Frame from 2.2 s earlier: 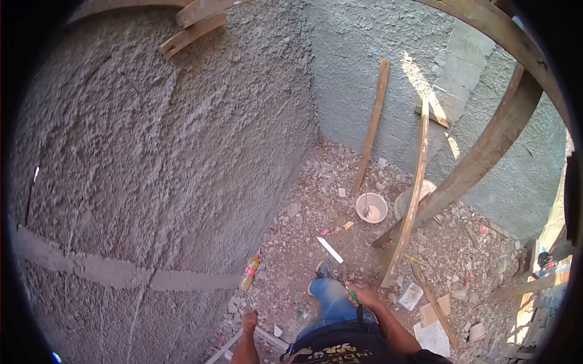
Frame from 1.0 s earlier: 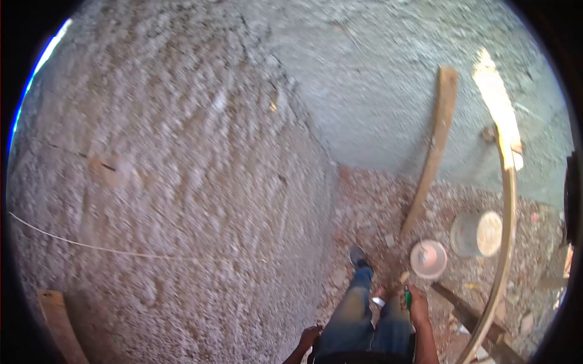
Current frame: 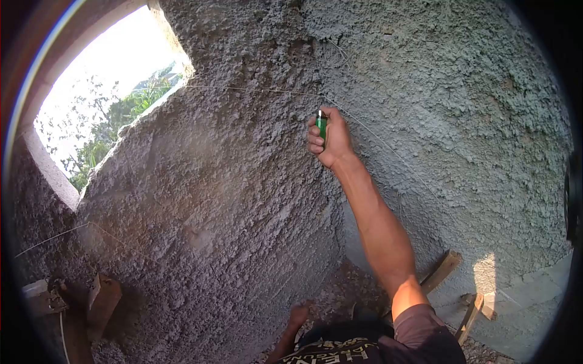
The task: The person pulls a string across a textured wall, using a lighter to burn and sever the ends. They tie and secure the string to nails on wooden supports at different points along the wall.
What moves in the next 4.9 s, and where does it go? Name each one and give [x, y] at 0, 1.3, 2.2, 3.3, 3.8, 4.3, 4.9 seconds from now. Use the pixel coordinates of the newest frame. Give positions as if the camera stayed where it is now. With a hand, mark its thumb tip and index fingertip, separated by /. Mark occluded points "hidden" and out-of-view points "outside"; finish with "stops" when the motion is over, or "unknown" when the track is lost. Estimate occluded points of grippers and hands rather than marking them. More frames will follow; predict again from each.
green lighter: [322, 126] [369, 197] [455, 231] [466, 238] [461, 286] outside outside
thin white string: [373, 135] [373, 135] [400, 153] hidden [361, 217] [338, 340] [341, 361]
left hand: [310, 301]/[310, 303] [294, 316]/[297, 315] [322, 98]/[323, 102] [322, 104]/[316, 105] [253, 177]/[265, 177] [226, 262]/[245, 255] [293, 286]/[296, 292]
right hand: [322, 107]/[311, 123] [353, 188]/[362, 185] [455, 233]/[458, 221] [464, 229]/[464, 226] [457, 272]/[462, 269] outside outside

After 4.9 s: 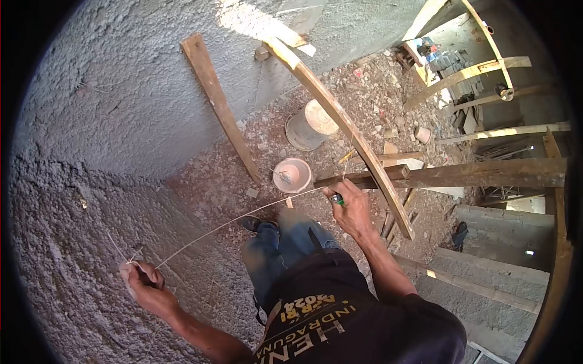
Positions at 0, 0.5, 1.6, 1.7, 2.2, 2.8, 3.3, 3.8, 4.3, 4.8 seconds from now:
green lighter: [337, 198] [370, 230] [395, 256] [406, 263] [377, 265] [386, 262] [379, 275] [371, 287] [376, 293] hidden
thin white string: [241, 217] [320, 226] outside [326, 362] [330, 352] [302, 245] [393, 298] [288, 267] [358, 228] [405, 220]
left hand: [126, 267]/[135, 264] [243, 263]/[250, 265] outside outside outside unknown
right hand: [332, 194]/[333, 192] [368, 227]/[362, 220] [387, 259]/[387, 251] [400, 267]/[401, 257] [371, 270]/[374, 268] [381, 261]/[380, 265] [358, 279]/[361, 281] [367, 287]/[366, 291] [373, 290]/[371, 294] [400, 286]/[395, 290]

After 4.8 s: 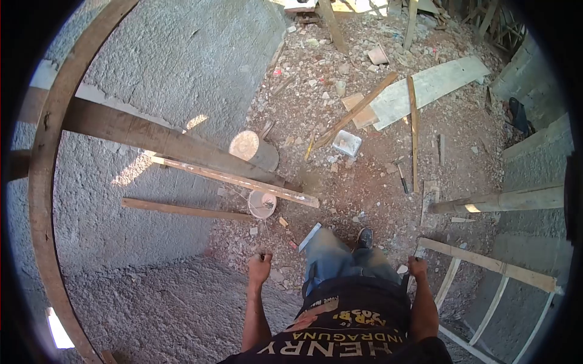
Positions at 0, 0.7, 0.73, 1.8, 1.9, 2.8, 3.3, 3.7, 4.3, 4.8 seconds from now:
green lighter: hidden hidden hidden [332, 115] [326, 145] [295, 260] [251, 284] [216, 247] [146, 231] [134, 241]
thin white string: [248, 202] hidden hidden [317, 169] [325, 179] [246, 237] [219, 252] [217, 256] [150, 243] [136, 250]
long white string: [98, 342] [98, 342] [98, 342] [98, 342] [98, 342] [98, 342] [98, 342] [98, 342] [85, 334] [103, 348]
left hand: [267, 253]/[266, 255] [259, 276]/[260, 284] [256, 275]/[256, 283] [312, 177]/[311, 179] [320, 181]/[318, 183] [302, 278]/[304, 275] [242, 311]/[241, 313] [139, 320]/[140, 330] [117, 293]/[117, 290] [98, 275]/[100, 271]
right hand: [409, 255]/[408, 263] [424, 193]/[425, 199] [424, 193]/[426, 199] [328, 127]/[323, 129] [324, 157]/[312, 158] [296, 273]/[292, 271] [251, 293]/[255, 292] [216, 256]/[220, 256] [147, 239]/[151, 237] [134, 247]/[137, 247]

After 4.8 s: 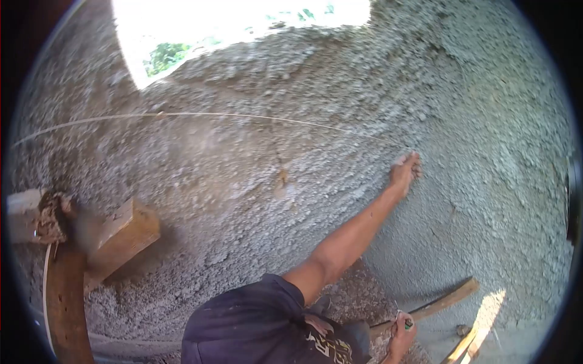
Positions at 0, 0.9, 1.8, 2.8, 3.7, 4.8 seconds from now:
green lighter: [408, 324] [442, 299] [455, 283] [421, 311] [445, 296] [477, 327]
thin white string: [397, 308] [430, 293] [439, 298] [410, 305] [436, 292] [473, 319]
long white string: [219, 115] [174, 122] [244, 127] [159, 182] stops
left hand: [413, 151]/[418, 157] [412, 166]/[414, 170] [411, 163]/[413, 168] [357, 266]/[355, 268] [340, 298]/[336, 300] [376, 279]/[374, 282]
right hand: [402, 314]/[398, 317] [434, 291]/[430, 294] [449, 273]/[444, 276] [419, 309]/[417, 312] [437, 292]/[436, 293] [475, 323]/[475, 323]

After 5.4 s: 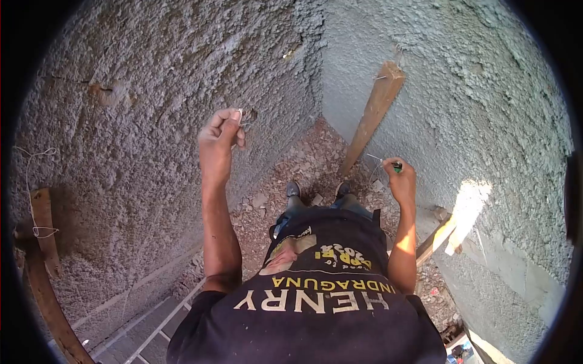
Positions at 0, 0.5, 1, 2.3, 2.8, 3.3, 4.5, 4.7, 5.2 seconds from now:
green lighter: [397, 167] [245, 158] [244, 172] [278, 148] [310, 152] [289, 140] [299, 130] [285, 135] [272, 141]
thin white string: [375, 158] [228, 151] [215, 177] [250, 134] [260, 145] [253, 146] [267, 137] [249, 132] [241, 150]
long white string: [32, 168] [32, 168] [32, 168] [117, 115] [124, 118] [119, 130] [112, 127] [103, 134] [97, 136]
left hand: [236, 113]/[242, 115] [216, 152]/[223, 149] [46, 201]/[32, 213] [244, 135]/[258, 133] [249, 128]/[262, 126] [247, 132]/[254, 131] [249, 144]/[258, 144] [217, 144]/[236, 139] [224, 139]/[236, 133]
right hand: [388, 160]/[388, 160] [224, 168]/[225, 157] [227, 184]/[232, 185] [256, 149]/[260, 142] [284, 141]/[290, 121] [264, 136]/[262, 130] [275, 123]/[271, 109] [270, 127]/[255, 111] [249, 139]/[229, 129]

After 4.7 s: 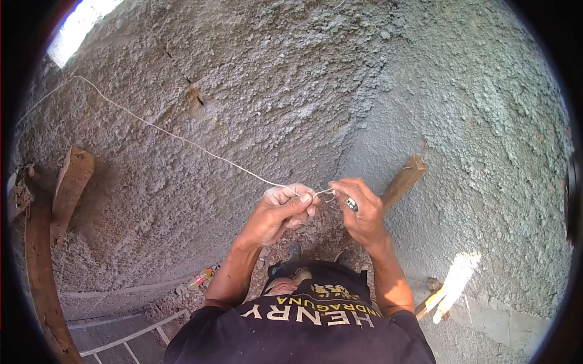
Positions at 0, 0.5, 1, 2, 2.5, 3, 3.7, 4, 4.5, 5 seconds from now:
green lighter: [352, 205] [350, 208] [346, 204] [332, 213] [340, 207] [384, 149] [385, 93] [386, 94] [385, 97] [382, 97]
thin white string: [329, 196] [322, 208] [321, 215] [315, 186] [321, 201] [350, 171] [359, 76] hidden hidden hidden
long white string: [187, 141] [179, 140] [179, 139] [184, 138] [198, 138] [194, 82] [111, 68] [113, 68] [116, 69] [89, 77]
left hand: [307, 198]/[319, 199] [312, 196]/[317, 193] [310, 205]/[308, 198] [305, 188]/[306, 188] [328, 209]/[330, 212] [328, 181]/[329, 174] [291, 230]/[290, 228] [279, 237]/[279, 234] [279, 247]/[278, 244] [278, 266]/[276, 266]
right hand: [339, 195]/[336, 182] [329, 201]/[322, 190] [320, 198]/[317, 193] [319, 196]/[320, 187] [327, 203]/[328, 197] [369, 139]/[365, 139] [371, 79]/[373, 78] [371, 80]/[372, 81] [373, 83]/[374, 83] [369, 84]/[370, 83]

